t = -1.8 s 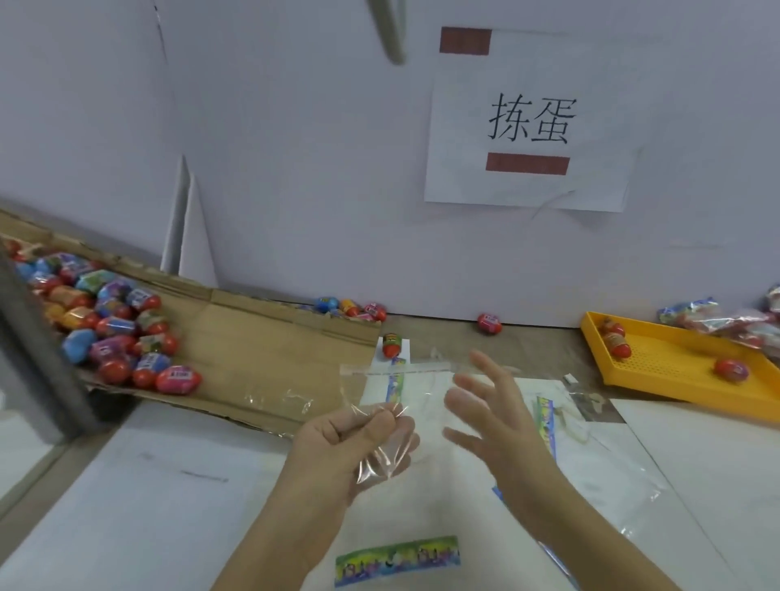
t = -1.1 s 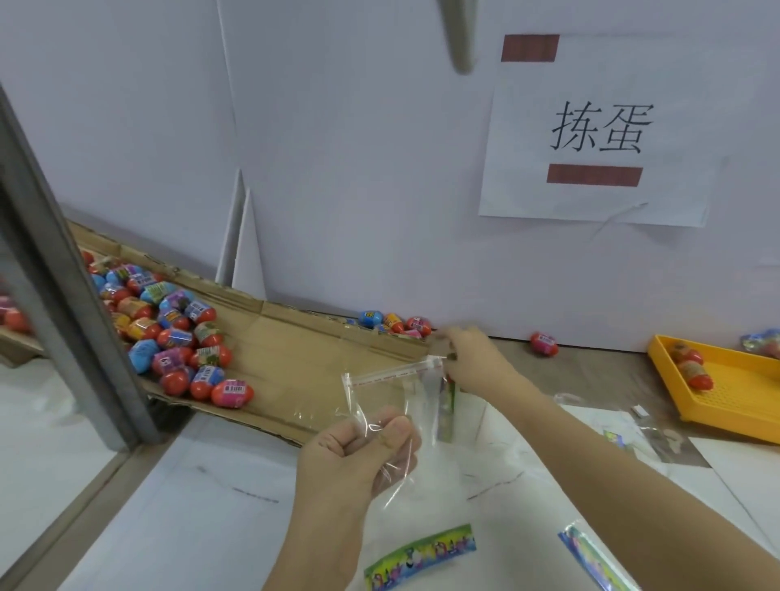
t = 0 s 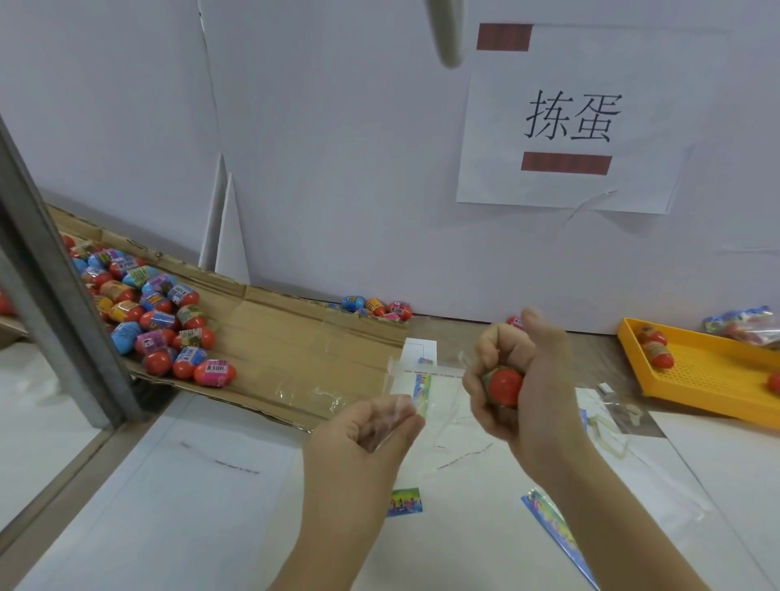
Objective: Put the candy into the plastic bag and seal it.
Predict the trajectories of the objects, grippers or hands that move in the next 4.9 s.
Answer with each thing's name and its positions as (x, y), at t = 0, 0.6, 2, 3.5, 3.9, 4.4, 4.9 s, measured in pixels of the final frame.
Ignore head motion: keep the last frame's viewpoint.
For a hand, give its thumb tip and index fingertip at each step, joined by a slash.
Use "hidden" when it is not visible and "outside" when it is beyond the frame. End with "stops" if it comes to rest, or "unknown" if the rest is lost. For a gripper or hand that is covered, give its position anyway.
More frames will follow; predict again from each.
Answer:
clear plastic bag with colorful header: (402, 433) (404, 429) (414, 425) (335, 373) (328, 375) (362, 390) (411, 398)
red egg candy with green wrapper: (502, 385) (434, 372) (375, 431) (333, 421) (346, 425) (361, 429) (381, 429)
red egg candy with pink wrapper: hidden hidden hidden hidden hidden (479, 322) (450, 337)
blue egg candy: (353, 303) (353, 303) (353, 303) hidden hidden (498, 344) hidden
left hand: (422, 424)/(422, 408) (424, 422)/(412, 401) (421, 413)/(418, 375) (357, 393)/(360, 382) (344, 406)/(350, 388) (379, 396)/(376, 385) (438, 435)/(414, 381)
right hand: (498, 314)/(489, 366) (418, 387)/(414, 342) (406, 398)/(385, 431) (360, 309)/(323, 294) (364, 326)/(352, 312) (468, 338)/(470, 297) (457, 337)/(438, 309)

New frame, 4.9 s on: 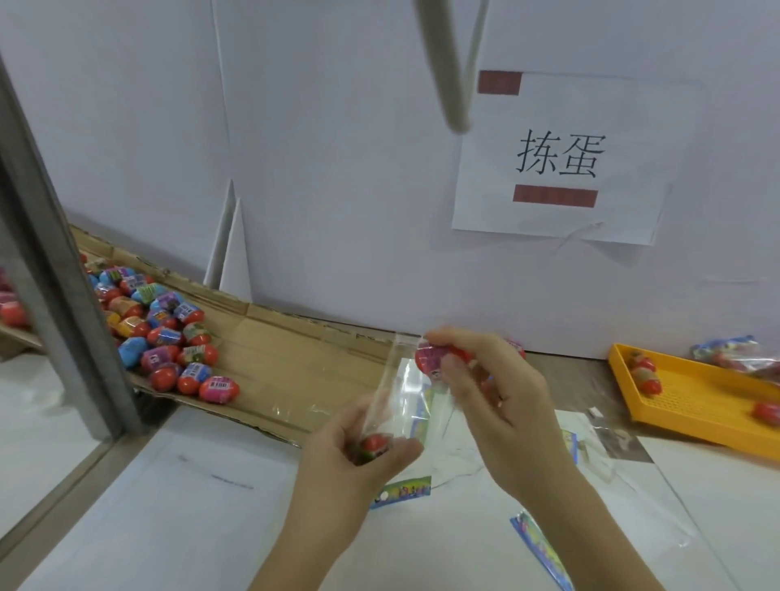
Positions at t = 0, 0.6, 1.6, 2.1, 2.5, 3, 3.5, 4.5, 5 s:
clear plastic bag with colorful header: (402, 417) (415, 447) (421, 473) (426, 491) (417, 471) (419, 428) (402, 419) (427, 437) (432, 454)
red egg candy with green wrapper: (373, 446) hidden hidden (403, 509) (400, 497) (394, 449) (384, 441) (397, 469) (395, 468)
red egg candy with pink wrapper: (439, 359) (426, 393) (423, 381) (427, 405) (412, 448) (434, 424) (428, 445) (434, 473) (442, 483)
red egg candy with pink wrapper: hidden hidden hidden hidden hidden hidden hidden (445, 359) (437, 437)
left hand: (427, 453)/(405, 401) (408, 423)/(415, 387) (400, 433)/(404, 420) (391, 416)/(404, 435) (386, 422)/(392, 414) (421, 446)/(388, 381) (436, 482)/(416, 429) (459, 488)/(430, 400) (458, 463)/(438, 417)
right hand: (445, 359)/(428, 333) (436, 383)/(423, 376) (431, 385)/(417, 361) (425, 392)/(414, 389) (412, 410)/(420, 338) (417, 395)/(423, 368) (413, 414)/(416, 398) (437, 372)/(445, 337) (422, 386)/(399, 400)

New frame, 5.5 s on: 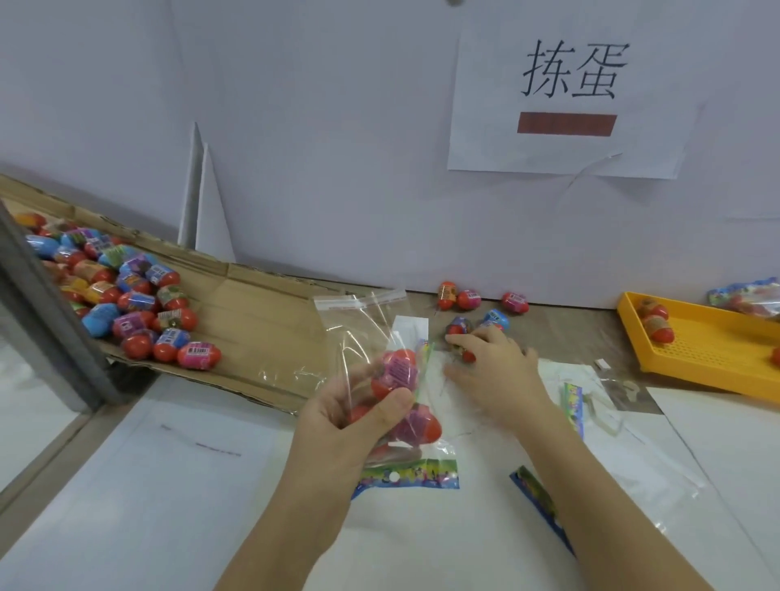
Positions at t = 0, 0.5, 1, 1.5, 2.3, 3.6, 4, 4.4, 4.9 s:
clear plastic bag with colorful header: (388, 396) (415, 405) (429, 417) (424, 410) (401, 407) (406, 433) (399, 431) (379, 418) (386, 416)
red egg candy with green wrapper: (366, 429) (379, 429) (398, 451) (395, 456) (386, 449) hidden (366, 460) (352, 456) (356, 451)
red egg candy with pink wrapper: (416, 425) (429, 442) (438, 446) (438, 453) (424, 437) (396, 474) (401, 470) (391, 452) (400, 448)
red egg candy with pink wrapper: (395, 373) (409, 395) (423, 405) (429, 418) (419, 405) (413, 442) (409, 427) (391, 411) (396, 407)
red egg candy with green wrapper: (468, 353) (422, 308) (440, 383) (432, 368) (380, 382) (399, 416) (377, 405) (355, 399) (355, 396)
thin adhesive backing strip: hidden hidden hidden hidden hidden (406, 338) (511, 311) hidden hidden
left hand: (413, 413)/(406, 368) (435, 435)/(412, 359) (422, 401)/(429, 372) (418, 404)/(434, 372) (412, 393)/(416, 388) (378, 392)/(412, 339) (351, 367)/(377, 329) (324, 358)/(341, 328) (320, 356)/(356, 338)
right hand: (452, 359)/(448, 333) (411, 321)/(420, 263) (406, 308)/(410, 327) (414, 392)/(393, 365) (394, 364)/(393, 350) (415, 310)/(414, 336) (555, 272)/(552, 271) (608, 445)/(567, 406) (546, 422)/(506, 401)

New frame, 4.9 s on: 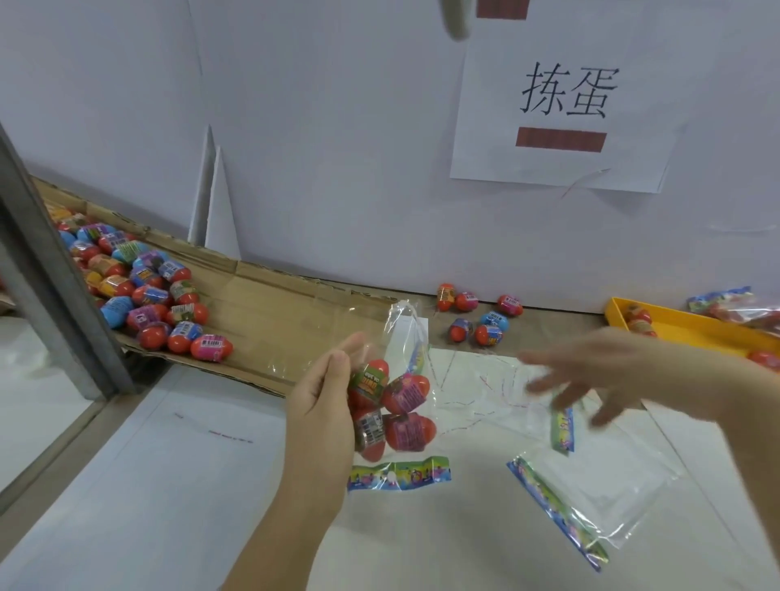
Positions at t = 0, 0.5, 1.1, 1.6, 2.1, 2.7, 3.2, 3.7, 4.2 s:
clear plastic bag with colorful header: (396, 402) (408, 402) (401, 403) (409, 407) (403, 405) (428, 413) (431, 418) (441, 425) (454, 424)
red egg candy with green wrapper: (369, 434) (381, 433) (377, 433) (385, 434) (379, 435) (401, 435) (402, 435) (410, 439) (427, 444)
red egg candy with pink wrapper: (409, 431) (425, 430) (418, 430) (426, 432) (427, 436) (451, 431) (453, 435) (462, 437) (472, 431)
red egg candy with pink wrapper: (406, 394) (421, 393) (414, 393) (423, 394) (422, 394) (441, 391) (443, 391) (452, 395) (458, 396)
red egg candy with green wrapper: (368, 383) (380, 378) (375, 381) (385, 381) (380, 379) (395, 381) (399, 377) (404, 379) (410, 384)
left hand: (335, 346)/(370, 329) (351, 352)/(380, 328) (342, 350)/(377, 331) (357, 356)/(388, 333) (348, 349)/(384, 338) (365, 355)/(395, 337) (375, 366)/(402, 353) (372, 388)/(383, 409) (429, 419)/(378, 427)
right hand: (544, 405)/(505, 391) (414, 357)/(411, 360) (518, 417)/(537, 354) (487, 324)/(474, 324) (440, 364)/(427, 353) (457, 363)/(449, 345) (471, 368)/(462, 357) (483, 355)/(478, 355) (466, 359)/(476, 356)

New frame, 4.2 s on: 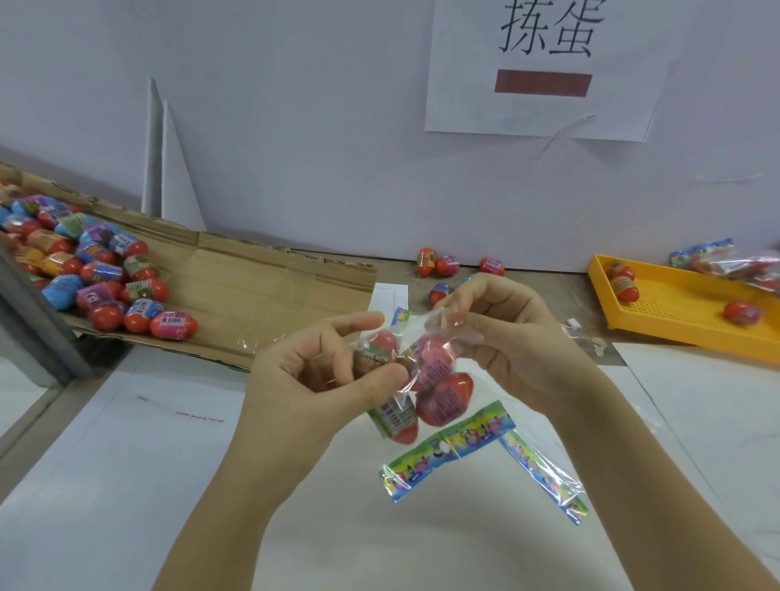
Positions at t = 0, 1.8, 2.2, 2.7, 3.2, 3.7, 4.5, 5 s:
clear plastic bag with colorful header: (453, 346) (453, 346) (440, 366) (402, 376) (398, 379) (509, 345) (499, 320) (405, 368)
left hand: (398, 388)/(343, 400) (384, 375)/(408, 353) (382, 375)/(393, 355) (424, 370)/(393, 336) (376, 357)/(378, 363) (366, 359)/(356, 337) (355, 380)/(345, 328) (433, 364)/(403, 309)
right hand: (439, 323)/(449, 319) (528, 399)/(528, 351) (497, 344)/(486, 333) (445, 356)/(417, 342) (427, 316)/(445, 261) (494, 302)/(492, 312) (524, 274)/(512, 277) (413, 341)/(410, 346)

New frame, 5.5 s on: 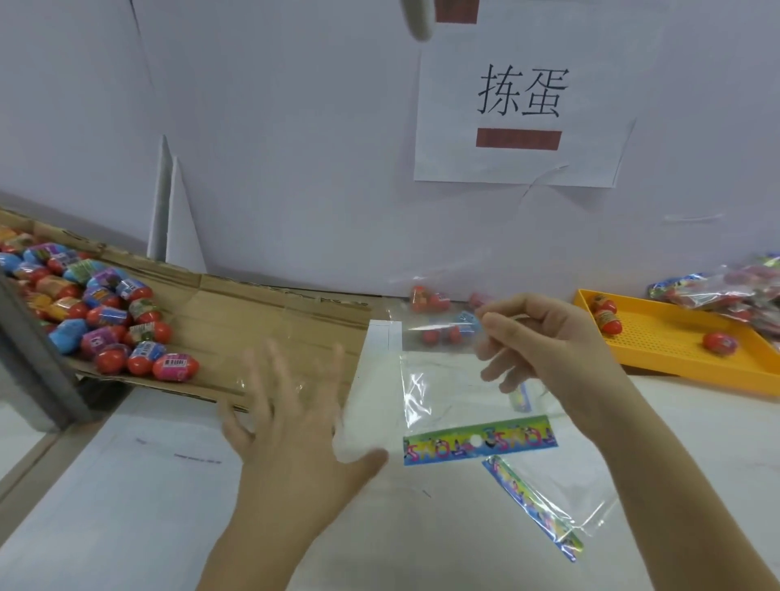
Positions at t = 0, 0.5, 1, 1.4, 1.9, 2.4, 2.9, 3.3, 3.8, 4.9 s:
clear plastic bag with colorful header: (463, 372) (453, 375) (486, 330) (484, 344) (515, 349) (482, 352) (401, 426) (366, 405) (432, 372) (340, 382)
left hand: (393, 444)/(341, 340) (322, 399)/(300, 311) (351, 414)/(334, 423) (406, 451)/(387, 358) (389, 425)/(387, 404) (367, 420)/(346, 430) (397, 382)/(400, 371) (376, 384)/(360, 395) (357, 379)/(398, 418) (337, 374)/(324, 363)
right hand: (484, 320)/(477, 320) (464, 332)/(456, 337) (507, 302)/(505, 305) (511, 301)/(501, 306) (536, 297)/(533, 302) (504, 308)/(494, 307) (413, 368)/(417, 381) (371, 383)/(379, 370) (457, 320)/(430, 316) (462, 354)/(449, 356)

